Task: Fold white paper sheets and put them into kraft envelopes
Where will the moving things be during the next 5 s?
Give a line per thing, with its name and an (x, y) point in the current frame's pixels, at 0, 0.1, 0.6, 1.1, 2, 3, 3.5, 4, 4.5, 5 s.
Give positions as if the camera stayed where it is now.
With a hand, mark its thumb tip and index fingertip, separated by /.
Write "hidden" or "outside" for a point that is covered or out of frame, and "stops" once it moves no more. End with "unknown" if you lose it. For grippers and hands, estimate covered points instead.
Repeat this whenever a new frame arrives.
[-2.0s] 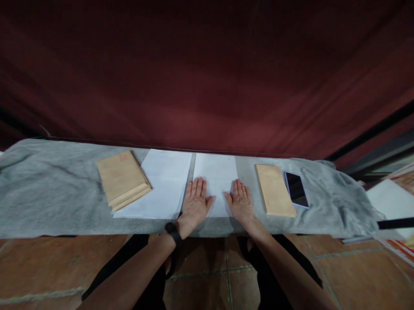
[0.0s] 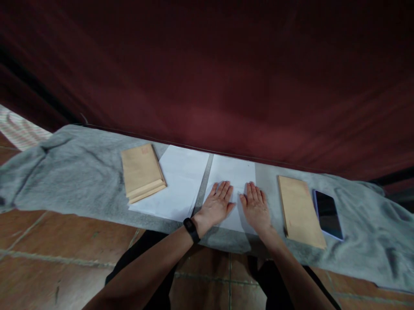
left hand: (234, 204)/(232, 189) (234, 204)/(233, 189) (234, 194)/(236, 182) (227, 177)/(226, 167) (221, 175)/(216, 165) (229, 196)/(232, 183) (228, 195)/(223, 180) (225, 193)/(219, 179) (230, 175)/(230, 165) (228, 172)/(230, 163)
right hand: (242, 197)/(248, 185) (243, 195)/(247, 184) (236, 184)/(234, 177) (233, 177)/(235, 169) (247, 177)/(253, 170) (236, 191)/(236, 180) (241, 191)/(247, 180) (246, 190)/(252, 181) (240, 174)/(239, 168) (234, 172)/(236, 165)

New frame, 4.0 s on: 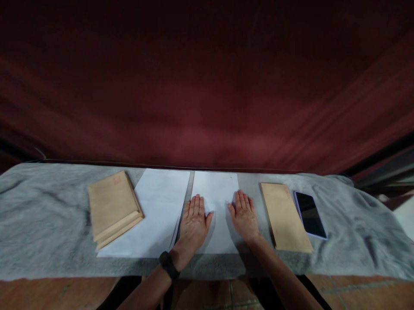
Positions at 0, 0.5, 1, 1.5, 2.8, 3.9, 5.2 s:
left hand: (209, 213)/(202, 199) (213, 192)/(212, 181) (211, 189)/(213, 178) (212, 188)/(212, 178) (209, 187)/(202, 177) (224, 224)/(224, 207) (223, 234)/(219, 213)
right hand: (231, 206)/(236, 194) (222, 189)/(222, 182) (217, 188)/(218, 180) (217, 186)/(219, 178) (229, 188)/(236, 178) (222, 215)/(221, 200) (226, 220)/(228, 204)

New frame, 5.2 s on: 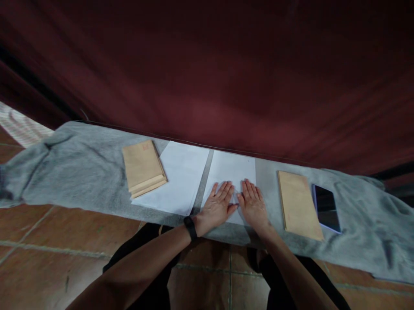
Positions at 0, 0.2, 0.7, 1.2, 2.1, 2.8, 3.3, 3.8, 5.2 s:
left hand: (236, 207)/(234, 189) (232, 203)/(228, 185) (226, 200)/(225, 184) (225, 202)/(225, 186) (226, 201)/(223, 185) (231, 183)/(233, 172) (231, 169)/(232, 160) (228, 163)/(224, 155) (229, 176)/(228, 164)
right hand: (239, 197)/(242, 183) (240, 197)/(245, 184) (240, 199)/(246, 184) (233, 203)/(238, 188) (242, 199)/(249, 186) (236, 181)/(236, 173) (235, 170)/(236, 163) (240, 166)/(244, 160) (241, 177)/(246, 168)

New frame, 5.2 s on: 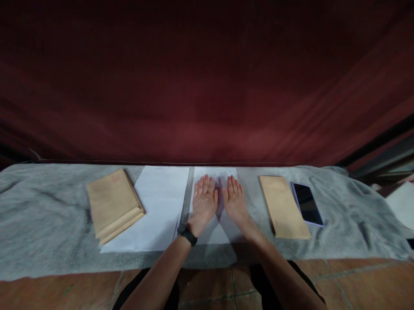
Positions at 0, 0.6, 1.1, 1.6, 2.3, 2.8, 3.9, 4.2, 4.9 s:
left hand: (213, 193)/(210, 180) (215, 221)/(213, 204) (221, 240)/(224, 221) (221, 241)/(220, 219) (218, 237)/(211, 215) (223, 232)/(219, 212) (227, 235)/(227, 216) (228, 236)/(224, 215) (219, 228)/(218, 209)
right hand: (225, 192)/(229, 181) (224, 216)/(227, 200) (225, 220)/(224, 203) (227, 219)/(231, 202) (235, 219)/(240, 203) (228, 222)/(230, 204) (232, 217)/(235, 201) stops

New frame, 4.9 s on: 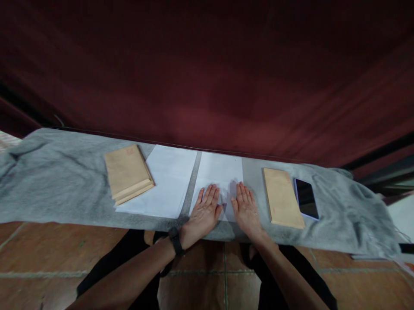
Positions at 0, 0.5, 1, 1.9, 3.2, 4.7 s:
left hand: (220, 207)/(220, 191) (218, 208)/(221, 192) (216, 206)/(215, 189) (216, 204)/(212, 186) (219, 197)/(223, 182) (214, 194)/(206, 180)
right hand: (233, 200)/(237, 186) (224, 207)/(225, 191) (229, 205)/(232, 190) (230, 204)/(237, 188) (226, 196)/(227, 184) (228, 198)/(234, 185)

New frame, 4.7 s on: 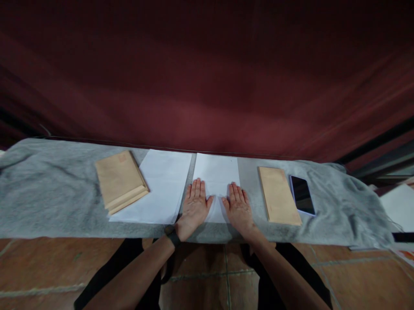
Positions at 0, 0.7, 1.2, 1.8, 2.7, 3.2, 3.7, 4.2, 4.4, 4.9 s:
left hand: (210, 197)/(202, 183) (218, 203)/(219, 189) (216, 201)/(212, 187) (212, 199)/(205, 183) (218, 203)/(218, 189) (217, 199)/(216, 186) (217, 196)/(216, 183) (215, 191)/(216, 179) (214, 190)/(212, 177) (212, 192)/(208, 178)
right hand: (225, 200)/(230, 186) (224, 199)/(225, 187) (223, 200)/(226, 187) (225, 199)/(231, 186) (223, 198)/(225, 185) (223, 198)/(226, 185) (223, 195)/(225, 183) (221, 191)/(222, 179) (220, 190)/(224, 179) (223, 191)/(229, 179)

